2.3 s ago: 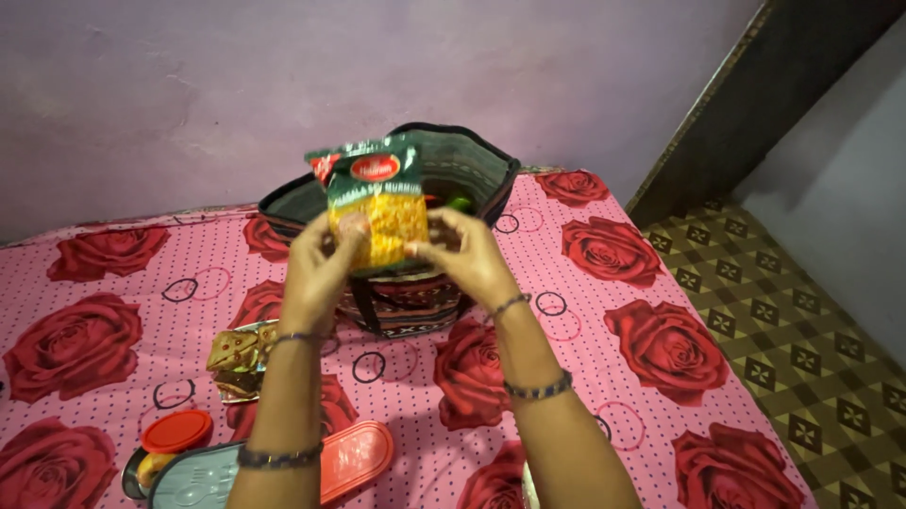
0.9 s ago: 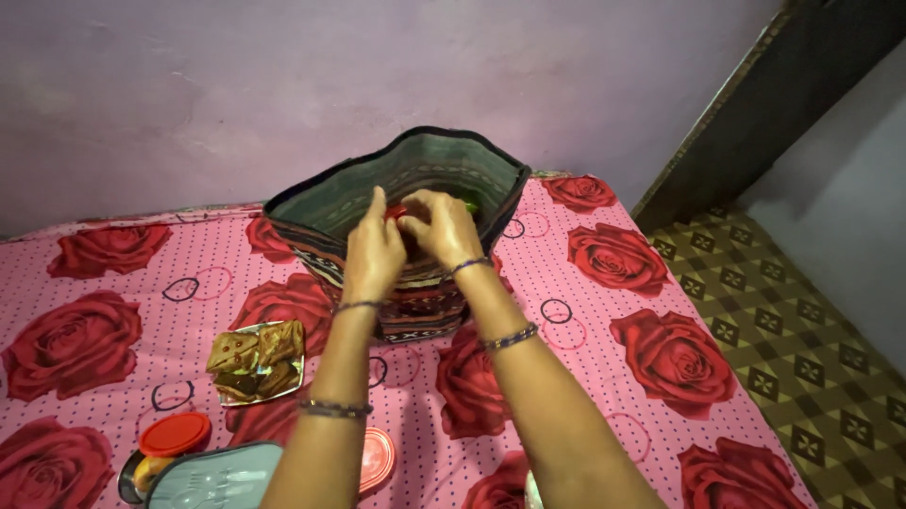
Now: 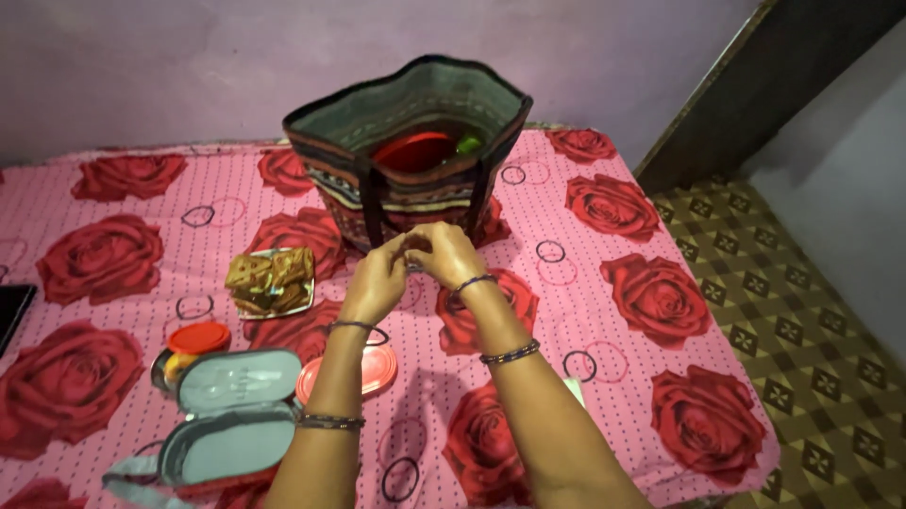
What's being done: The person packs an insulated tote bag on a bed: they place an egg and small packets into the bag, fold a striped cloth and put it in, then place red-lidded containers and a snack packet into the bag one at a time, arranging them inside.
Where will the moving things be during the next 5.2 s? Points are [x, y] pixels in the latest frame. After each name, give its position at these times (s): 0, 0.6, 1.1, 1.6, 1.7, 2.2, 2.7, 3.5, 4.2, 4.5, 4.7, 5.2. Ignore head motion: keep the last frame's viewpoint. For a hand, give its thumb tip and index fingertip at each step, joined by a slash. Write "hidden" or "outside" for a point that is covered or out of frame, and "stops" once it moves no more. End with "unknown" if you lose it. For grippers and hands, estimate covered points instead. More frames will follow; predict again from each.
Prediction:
round steel container with red lid: hidden [341, 477] [341, 477] [341, 477] [341, 477] [334, 474] [335, 477] [369, 359] [411, 150] [432, 118] [431, 110] [440, 100]
left hand: [400, 258]/[417, 239] [372, 327]/[387, 302] [351, 361]/[362, 339] [332, 419]/[340, 407] [334, 431]/[341, 423] [331, 462]/[312, 454] [320, 479]/[314, 486] [341, 371]/[346, 373] [385, 151]/[386, 138] [395, 102]/[393, 101] [384, 83]/[384, 119] [375, 81]/[396, 106]
right hand: [409, 254]/[408, 241] [392, 326]/[386, 309] [371, 356]/[365, 343] [348, 425]/[345, 409] [349, 436]/[339, 424] [348, 470]/[356, 451] [352, 473]/[363, 458] [392, 349]/[399, 337] [447, 144]/[443, 128] [466, 88]/[455, 112] [472, 85]/[458, 104] [444, 114]/[469, 75]

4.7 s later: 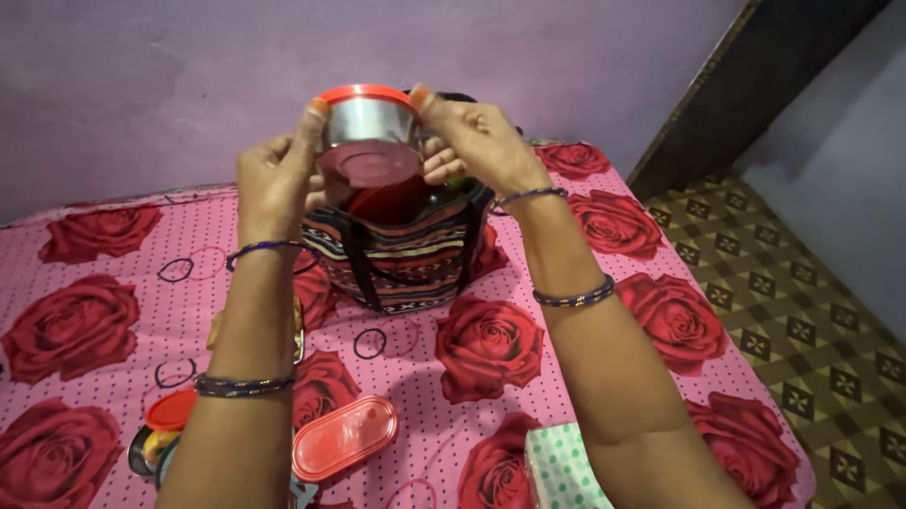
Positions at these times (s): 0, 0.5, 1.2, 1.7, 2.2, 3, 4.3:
round steel container with red lid: [369, 134] [379, 122] [358, 113] [381, 143] [392, 196] hidden hidden
left hand: [317, 107]/[327, 148] [304, 105]/[344, 131] [315, 111]/[338, 102] [350, 146]/[360, 149] [368, 185]/[367, 192] [361, 162]/[356, 159] [314, 350]/[326, 341]
right hand: [422, 100]/[413, 123] [389, 138]/[419, 88] [401, 111]/[400, 112] [413, 130]/[413, 127] [416, 182]/[423, 187] [393, 171]/[387, 165] [312, 361]/[303, 352]

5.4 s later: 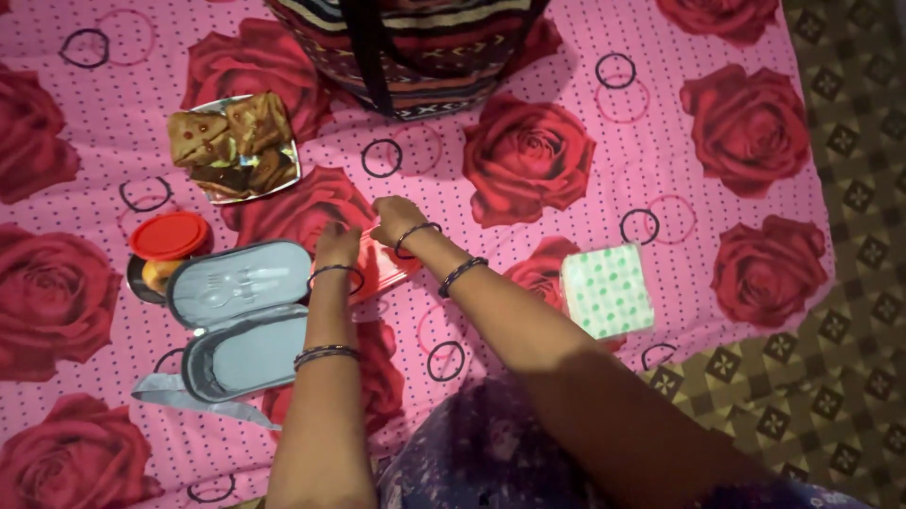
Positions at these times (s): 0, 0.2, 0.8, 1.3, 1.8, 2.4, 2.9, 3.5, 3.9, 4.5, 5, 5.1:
oval plastic box with red lid: [374, 263] [376, 263] [370, 261] [372, 210] [357, 118] [505, 76] [544, 129] [389, 46] [470, 16] [531, 233] [485, 58] [581, 48]
left hand: [357, 227]/[339, 227] [356, 248]/[322, 243] [361, 267]/[338, 271] [362, 218]/[350, 228] [257, 139]/[276, 119] [413, 95]/[360, 64] outside/[384, 18] outside outside [409, 66]/outside outside [582, 12]/outside
right hand: [373, 233]/[375, 212] [405, 236]/[415, 210] [400, 248]/[424, 234] [392, 189]/[408, 177] [433, 32]/[421, 38] outside unknown

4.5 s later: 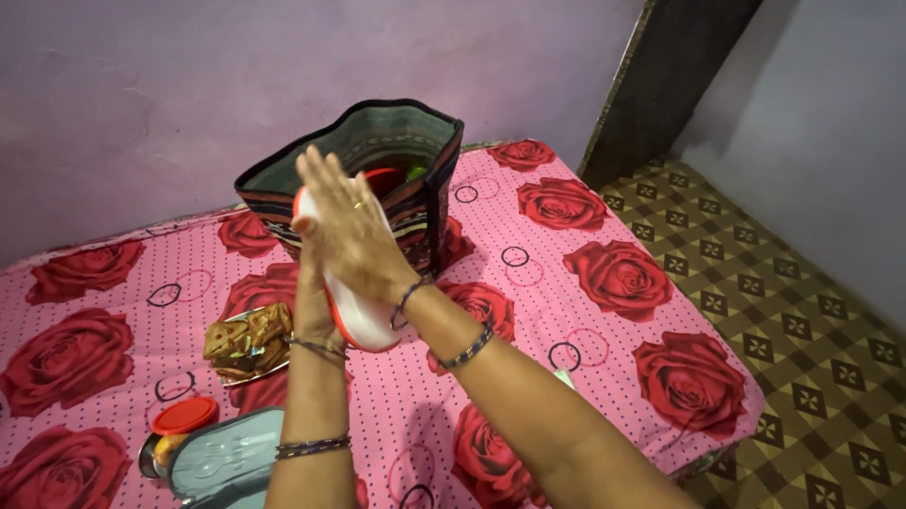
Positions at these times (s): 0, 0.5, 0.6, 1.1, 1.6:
oval plastic box with red lid: [347, 271] [324, 225] [347, 217] [366, 137] [370, 141]
left hand: [304, 231]/[335, 202] [327, 195]/[307, 166] [369, 210]/[325, 159] [308, 166]/[287, 158] [322, 166]/[330, 168]
right hand: [304, 221]/[307, 158] [346, 189]/[324, 196] [358, 156]/[361, 149] [406, 93]/[428, 79] [405, 108]/[419, 101]

